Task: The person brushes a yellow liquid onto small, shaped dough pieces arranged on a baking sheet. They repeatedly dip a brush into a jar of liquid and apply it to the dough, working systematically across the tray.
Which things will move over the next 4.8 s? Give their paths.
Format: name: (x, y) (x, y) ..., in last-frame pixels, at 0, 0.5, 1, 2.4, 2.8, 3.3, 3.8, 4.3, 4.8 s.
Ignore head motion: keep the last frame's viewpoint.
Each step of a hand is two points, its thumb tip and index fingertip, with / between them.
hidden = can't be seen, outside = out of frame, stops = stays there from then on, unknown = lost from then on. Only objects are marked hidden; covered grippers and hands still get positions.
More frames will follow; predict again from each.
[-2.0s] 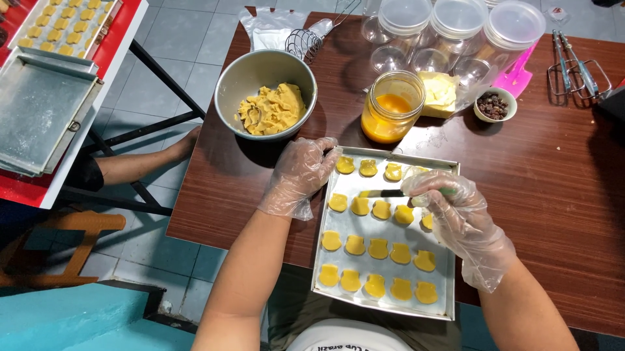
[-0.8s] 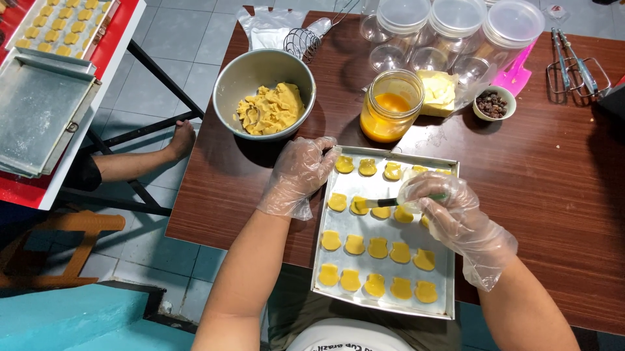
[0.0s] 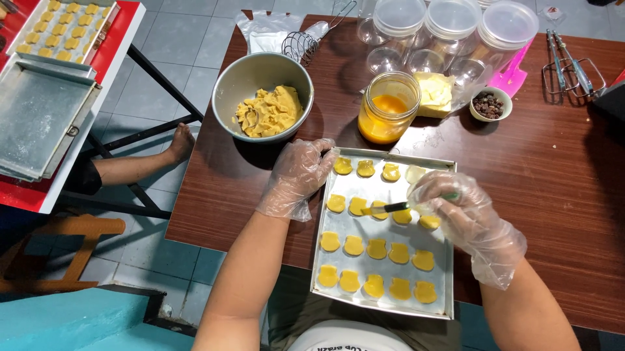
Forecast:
green-handled pastry brush: (410, 204) (406, 197) (425, 187) (424, 191) (420, 197) (420, 197) (420, 191) (477, 101) (402, 93)
right hand: (426, 200)/(420, 203) (422, 192)/(417, 191) (441, 182)/(441, 183) (436, 179)/(432, 184) (433, 186)/(436, 189) (427, 191)/(427, 193) (432, 186)/(432, 187) (494, 91)/(504, 86) (399, 73)/(393, 60)

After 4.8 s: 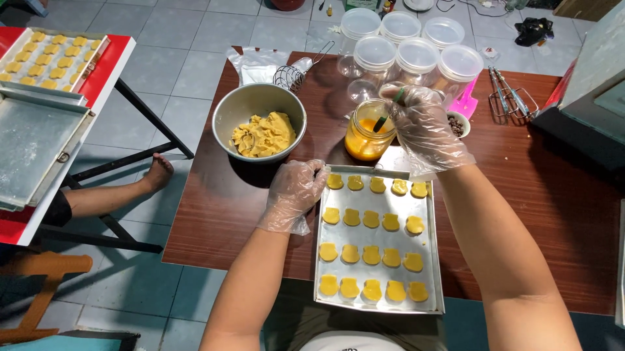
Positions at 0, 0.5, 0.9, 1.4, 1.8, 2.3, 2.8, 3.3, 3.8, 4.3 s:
green-handled pastry brush: (386, 115) (391, 109) (395, 107) (397, 105) (406, 102) (442, 176) (431, 199) (421, 201) (431, 200) (438, 198)
right hand: (382, 99)/(377, 88) (390, 95)/(389, 86) (394, 94)/(397, 90) (395, 92)/(397, 87) (413, 88)/(417, 81) (450, 158)/(467, 156) (440, 182)/(450, 181) (429, 186)/(437, 184) (442, 181)/(448, 177) (447, 181)/(459, 177)

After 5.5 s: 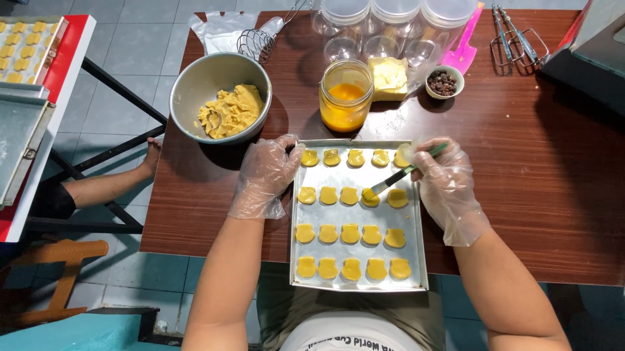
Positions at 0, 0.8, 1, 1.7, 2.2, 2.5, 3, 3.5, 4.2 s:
green-handled pastry brush: (406, 171) (432, 164) (426, 171) (411, 177) (442, 165) stops
right hand: (416, 155)/(420, 148) (437, 140)/(450, 133) (433, 151)/(445, 144) (418, 160)/(422, 151) (456, 152)/(462, 141) (450, 154)/(453, 141) (447, 150)/(454, 140) (436, 142)/(441, 134) (449, 151)/(457, 142)

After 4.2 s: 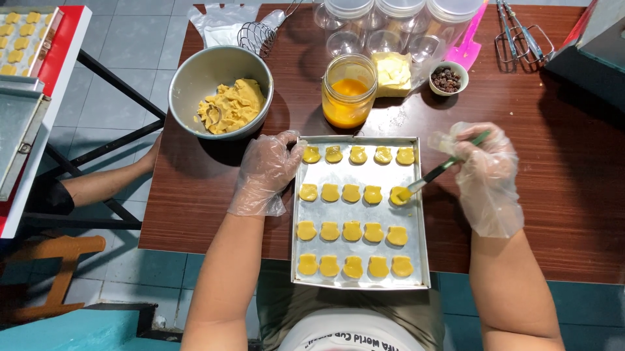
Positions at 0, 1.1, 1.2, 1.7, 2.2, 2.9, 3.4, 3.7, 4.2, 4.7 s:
green-handled pastry brush: (445, 166) (440, 162) (447, 164) (450, 164) (451, 164) (426, 103) (385, 68) (382, 65) (384, 57) (380, 60)
left hand: (300, 146)/(297, 138) (299, 145)/(296, 135) (299, 146)/(296, 136) (300, 146)/(296, 137) (299, 145)/(297, 137) (305, 145)/(292, 160) (309, 143)/(302, 150) (309, 138)/(302, 148) (307, 136)/(298, 149) (306, 135)/(295, 150)
right hand: (454, 147)/(463, 139) (450, 140)/(454, 137) (453, 147)/(462, 135) (457, 144)/(465, 135) (462, 145)/(469, 136) (476, 95)/(468, 95) (391, 47)/(386, 52) (384, 47)/(381, 51) (400, 30)/(400, 39) (393, 32)/(394, 47)

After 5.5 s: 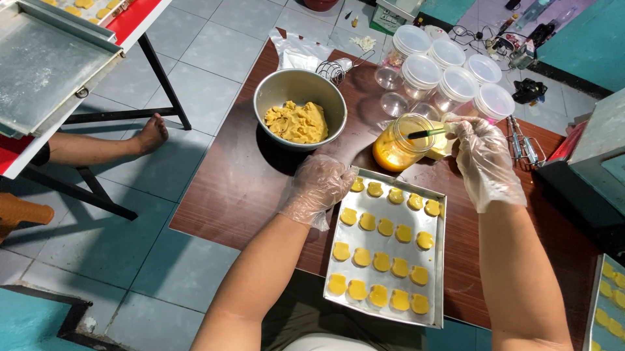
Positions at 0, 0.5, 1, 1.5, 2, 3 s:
green-handled pastry brush: (436, 132) (462, 130) (458, 191) (407, 261) (384, 258) (380, 260)
right hand: (463, 120)/(448, 123) (491, 129)/(496, 124) (487, 188)/(494, 196) (442, 277)/(427, 270) (411, 265)/(398, 261) (404, 269)/(391, 262)

